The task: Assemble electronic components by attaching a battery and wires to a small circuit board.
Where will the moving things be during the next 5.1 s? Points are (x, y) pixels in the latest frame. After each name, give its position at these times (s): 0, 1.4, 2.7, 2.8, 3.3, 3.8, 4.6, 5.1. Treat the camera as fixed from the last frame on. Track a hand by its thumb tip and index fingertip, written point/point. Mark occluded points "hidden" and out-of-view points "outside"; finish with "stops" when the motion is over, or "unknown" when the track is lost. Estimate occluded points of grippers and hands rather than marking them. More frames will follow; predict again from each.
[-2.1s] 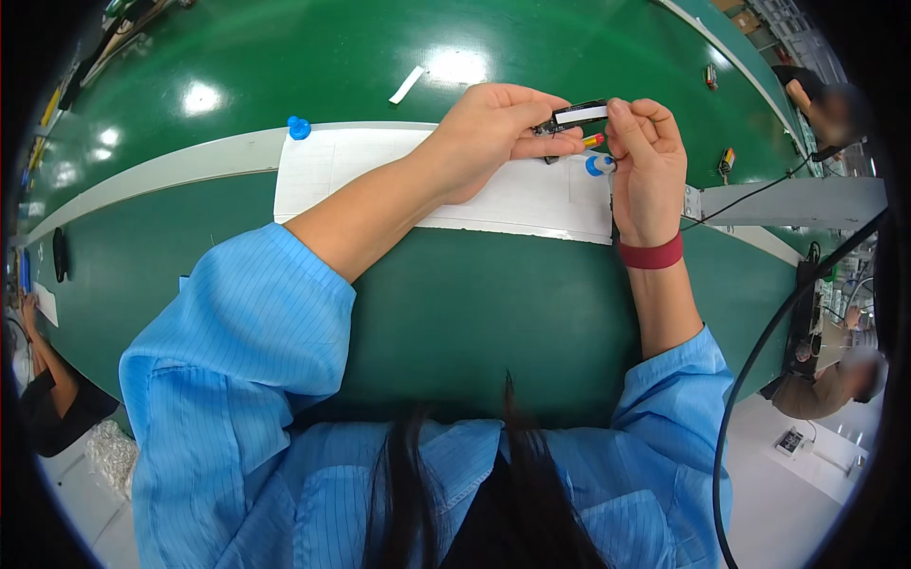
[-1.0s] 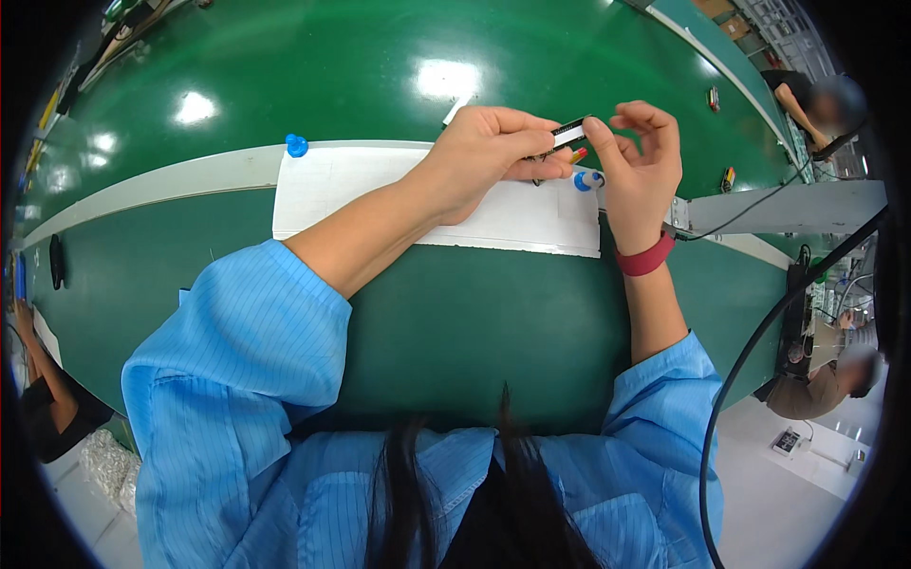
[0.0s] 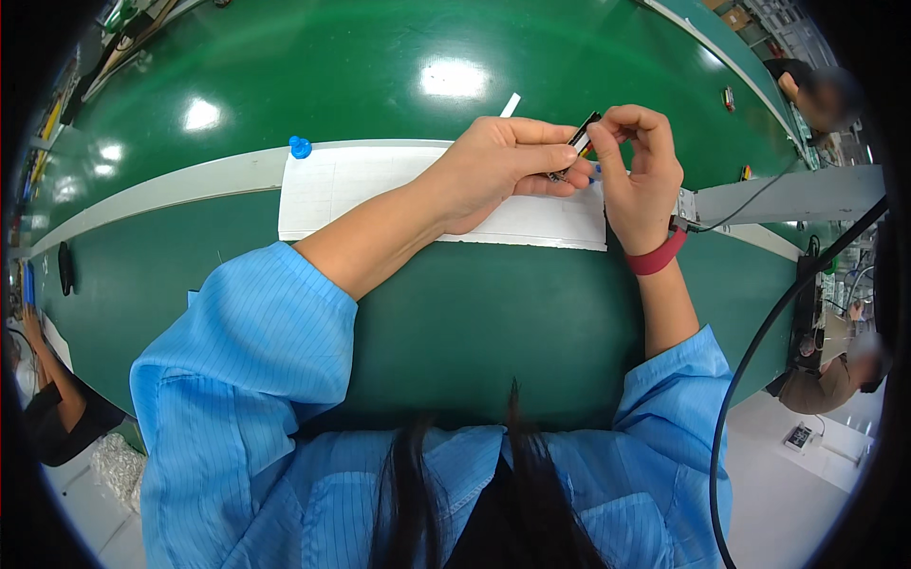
black circuit board with wired battery: (576, 145) (585, 145) (613, 150) (603, 143) (613, 137) (634, 128) (615, 138) (608, 138)
white adhesive backing strip: (582, 139) (580, 140) (590, 142) (581, 139) (589, 131) (677, 83) (673, 114) (673, 114)
left hand: (572, 148)/(588, 143) (570, 151)/(586, 154) (569, 152)/(582, 156) (564, 144)/(580, 148) (559, 134)/(577, 143) (551, 121)/(581, 123) (561, 149)/(571, 128) (567, 159)/(576, 135)
right hand: (597, 129)/(612, 118) (593, 128)/(612, 116) (599, 134)/(611, 118) (595, 141)/(608, 120) (597, 120)/(620, 86) (605, 116)/(604, 77) (595, 128)/(612, 99) (593, 128)/(609, 101)

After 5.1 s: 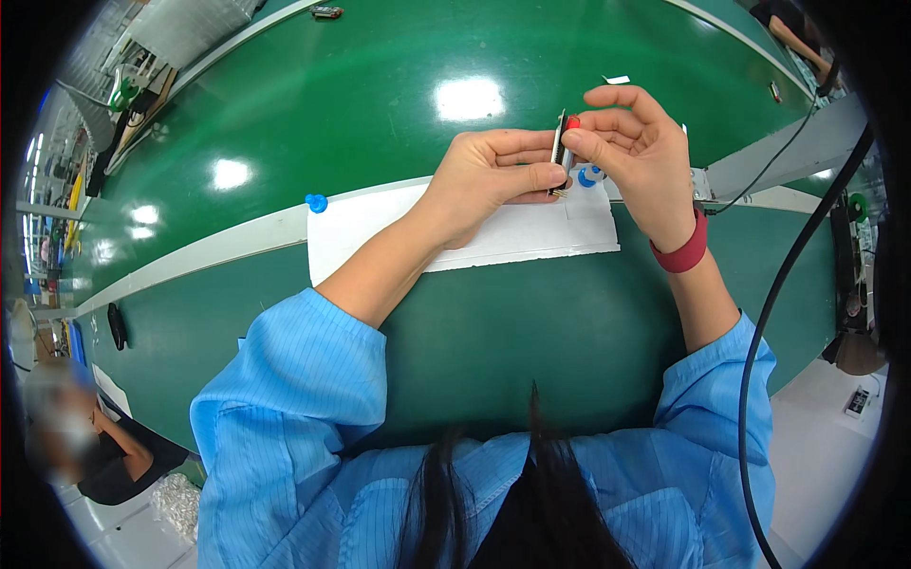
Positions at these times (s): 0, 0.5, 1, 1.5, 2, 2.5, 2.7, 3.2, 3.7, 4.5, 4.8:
black circuit board with wired battery: (562, 151) (561, 145) (605, 111) (580, 142) stops
left hand: (559, 169)/(566, 142) (560, 176)/(566, 149) (560, 165)/(550, 124) (554, 157)/(559, 170) (550, 163)/(560, 174) (551, 168)/(565, 165) stops
right hand: (575, 133)/(587, 100) (561, 139)/(585, 110) (616, 92)/(620, 72) (551, 148)/(542, 138) (565, 142)/(552, 136) (555, 154)/(542, 122) (555, 154)/(540, 124) unknown

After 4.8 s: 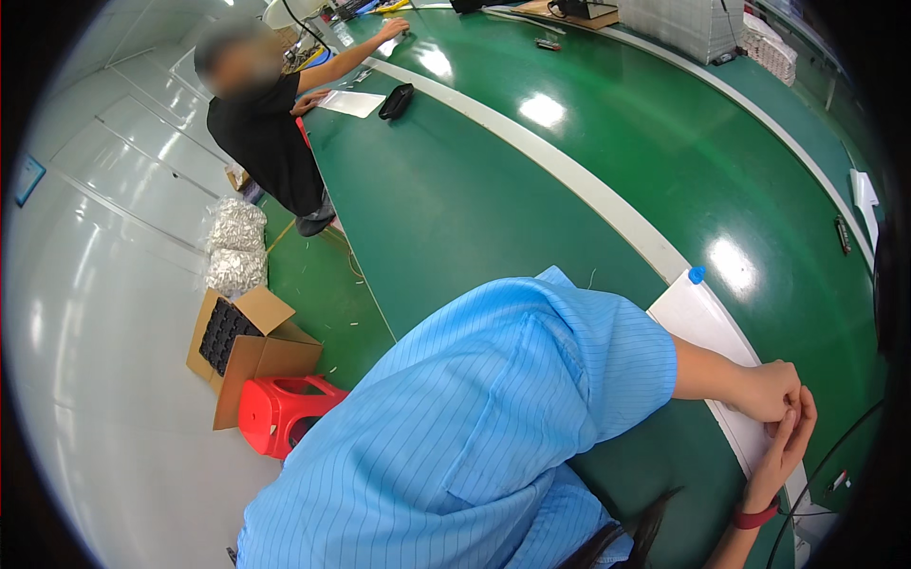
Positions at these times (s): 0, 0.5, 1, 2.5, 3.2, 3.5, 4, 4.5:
black circuit board with wired battery: hidden hidden (604, 141) (804, 408) (810, 397) (809, 399) (799, 408) (800, 403)
left hand: (783, 417)/(788, 426) (783, 413)/(787, 423) (781, 413)/(785, 425) (794, 411)/(808, 400) (802, 392)/(809, 388) (802, 391)/(810, 387) (801, 389)/(801, 402) (800, 382)/(802, 395)
right hand: (797, 414)/(803, 389) (798, 412)/(803, 388) (796, 411)/(802, 388) (815, 407)/(812, 394) (774, 453)/(784, 442) (763, 460)/(774, 443) (799, 473)/(816, 467) (820, 411)/(829, 411)

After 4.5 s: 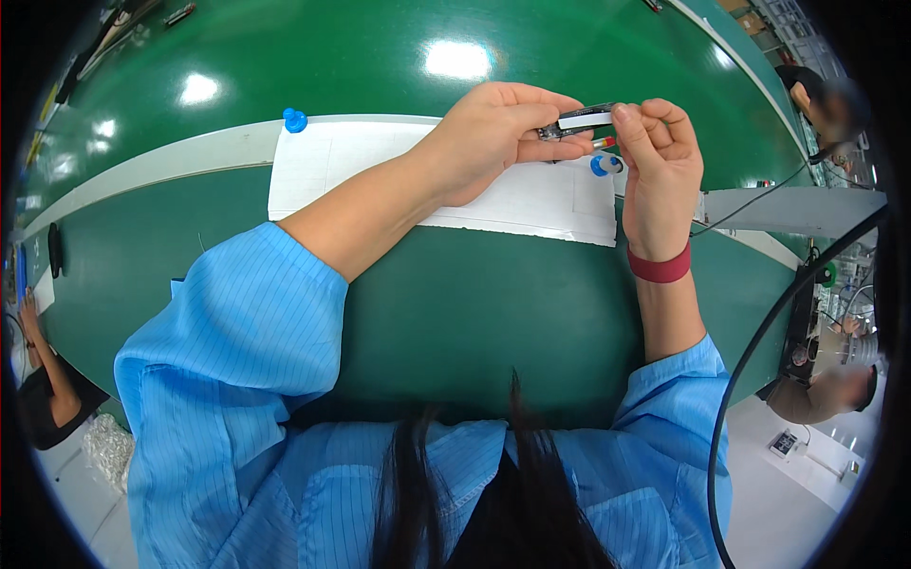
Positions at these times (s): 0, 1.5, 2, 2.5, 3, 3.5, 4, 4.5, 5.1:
black circuit board with wired battery: (579, 125) (581, 155) (579, 147) (579, 145) (573, 143) (572, 157) (579, 150) (580, 153) (573, 126)
white adhesive backing strip: (585, 121) (591, 147) (589, 141) (587, 133) (584, 132) (584, 153) (587, 143) (593, 142) (729, 132)
left hand: (558, 103)/(580, 112) (585, 130)/(601, 155) (585, 132)/(603, 137) (587, 137)/(601, 133) (581, 134)/(598, 138) (581, 138)/(593, 161) (586, 130)/(602, 141) (587, 143)/(602, 150) (567, 106)/(595, 123)
right hand: (625, 113)/(639, 105) (625, 134)/(632, 113) (617, 124)/(625, 110) (603, 131)/(618, 117) (599, 130)/(622, 112) (605, 144)/(623, 122) (610, 135)/(635, 110) (614, 133)/(632, 116) (631, 121)/(618, 83)

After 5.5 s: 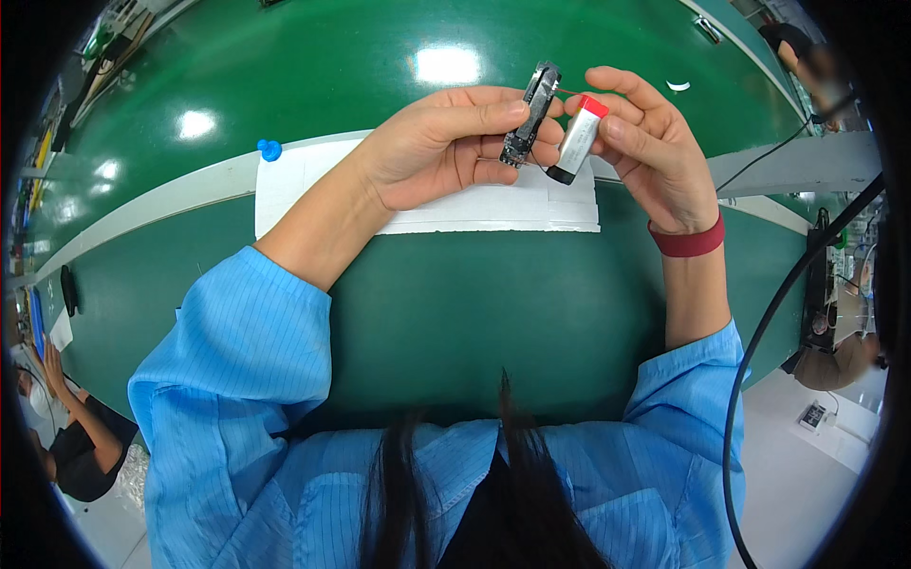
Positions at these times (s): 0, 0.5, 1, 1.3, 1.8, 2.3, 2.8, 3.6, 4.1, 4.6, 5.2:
black circuit board with wired battery: (544, 122) (526, 126) (531, 119) (538, 131) (547, 128) (550, 133) (545, 135) (609, 103) stops
left hand: (518, 101)/(557, 109) (520, 113)/(549, 122) (507, 97)/(548, 104) (526, 120)/(559, 120) (546, 137)/(559, 117) (549, 143)/(561, 120) (556, 169)/(566, 151) (560, 225)/(544, 232) (578, 235)/(554, 236) (576, 226)/(557, 233) (573, 233)/(547, 239)
right hand: (611, 118)/(583, 74) (568, 109)/(570, 74) (600, 117)/(573, 76) (596, 127)/(584, 81) (567, 112)/(597, 86) (568, 116)/(600, 96) (560, 119)/(575, 92) (573, 118)/(571, 97) (536, 139)/(528, 139) stops

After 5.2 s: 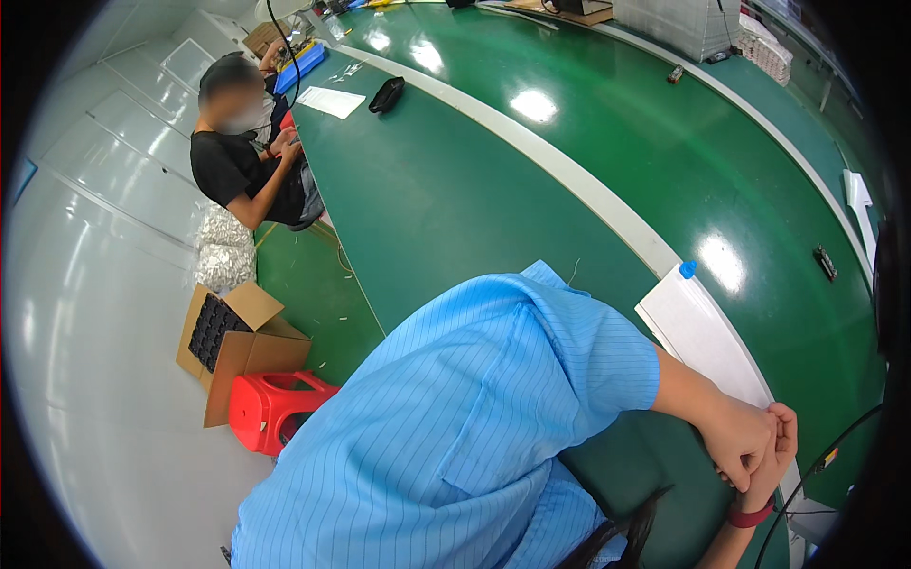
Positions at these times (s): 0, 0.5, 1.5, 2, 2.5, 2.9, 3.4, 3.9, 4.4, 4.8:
left hand: (738, 488)/(723, 478) (737, 492)/(726, 480) (736, 491)/(723, 483) (738, 490)/(725, 483) (734, 491)/(722, 484) (732, 491)/(723, 481) (734, 495)/(725, 483) (710, 456)/(702, 454) (709, 457)/(699, 455) (708, 465)/(702, 461)
right hand: (773, 415)/(769, 412) (772, 418)/(769, 414) (774, 418)/(769, 415) (773, 419)/(769, 414) (772, 419)/(769, 414) (771, 418)/(767, 414) (772, 423)/(770, 417) (745, 395)/(744, 390) (739, 400)/(739, 397) (742, 405)/(743, 399)

